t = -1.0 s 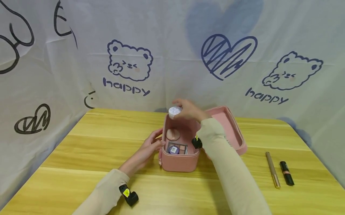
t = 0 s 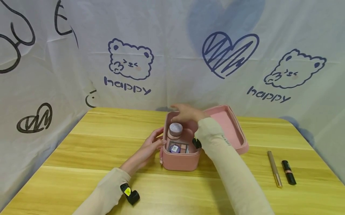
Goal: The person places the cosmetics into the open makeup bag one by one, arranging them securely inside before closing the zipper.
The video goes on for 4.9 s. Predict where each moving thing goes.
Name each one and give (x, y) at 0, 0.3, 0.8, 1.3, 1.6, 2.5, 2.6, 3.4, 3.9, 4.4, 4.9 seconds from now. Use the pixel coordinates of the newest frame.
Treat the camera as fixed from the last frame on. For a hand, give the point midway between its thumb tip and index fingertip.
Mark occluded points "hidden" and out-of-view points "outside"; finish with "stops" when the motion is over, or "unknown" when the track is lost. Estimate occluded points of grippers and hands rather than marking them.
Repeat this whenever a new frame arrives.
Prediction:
right hand: (169, 113) (173, 107) (179, 98) (182, 96) (184, 98) (214, 105) (218, 105) (252, 136) (254, 151) (254, 156) (259, 152)

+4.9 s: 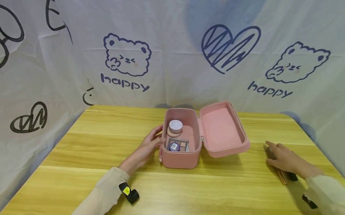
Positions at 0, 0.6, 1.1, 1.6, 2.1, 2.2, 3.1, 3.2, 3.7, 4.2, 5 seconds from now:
slim gold cosmetic tube: (279, 171) (277, 167) (270, 157) (273, 138) (275, 121) (273, 118) (242, 103) (234, 104) (205, 108) (199, 115) (194, 126)
right hand: (260, 149) (260, 150) (255, 142) (265, 123) (269, 109) (267, 107) (234, 93) (225, 93) (199, 101) (193, 105) (185, 118)

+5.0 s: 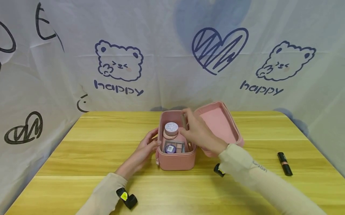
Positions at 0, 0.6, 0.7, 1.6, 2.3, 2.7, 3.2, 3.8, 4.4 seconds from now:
slim gold cosmetic tube: (186, 128) (187, 132) (187, 132) (186, 136) (188, 142) stops
right hand: (179, 120) (182, 128) (182, 129) (183, 134) (189, 127) (189, 124) (188, 125) (200, 124) (230, 121)

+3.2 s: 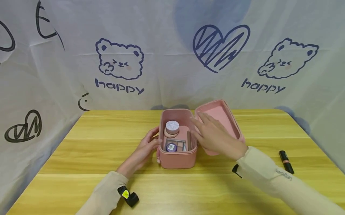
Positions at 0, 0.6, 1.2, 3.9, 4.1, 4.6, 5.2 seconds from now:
black lipstick with pink band: (286, 162) hidden hidden hidden hidden (275, 150) (267, 134)
right hand: (188, 123) (201, 122) (231, 119) unknown

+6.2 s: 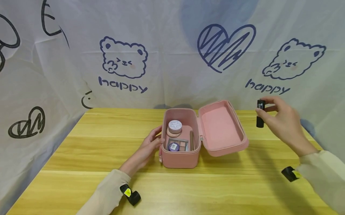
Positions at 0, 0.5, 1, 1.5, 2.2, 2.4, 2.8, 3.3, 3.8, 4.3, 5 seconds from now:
black lipstick with pink band: (260, 113) (247, 104) (240, 94) (227, 86) (204, 84) (195, 91) (187, 92) (184, 94) (186, 104) (189, 110) (185, 136)
right hand: (253, 105) (239, 96) (231, 84) (217, 77) (199, 75) (194, 80) (187, 84) (184, 87) (185, 97) (186, 105) (187, 105)

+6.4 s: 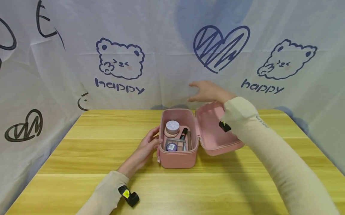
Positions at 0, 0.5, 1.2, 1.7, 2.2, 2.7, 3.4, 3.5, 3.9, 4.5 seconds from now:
pink makeup bag with hinged lid: (194, 139) (194, 139) (194, 139) (194, 139) (194, 139) (194, 137) (192, 135) (191, 135) (182, 134) (180, 135)
right hand: (187, 93) (205, 90) (230, 102) (232, 125) (232, 127) (226, 121) (202, 115) (198, 116) (182, 120) (160, 137)

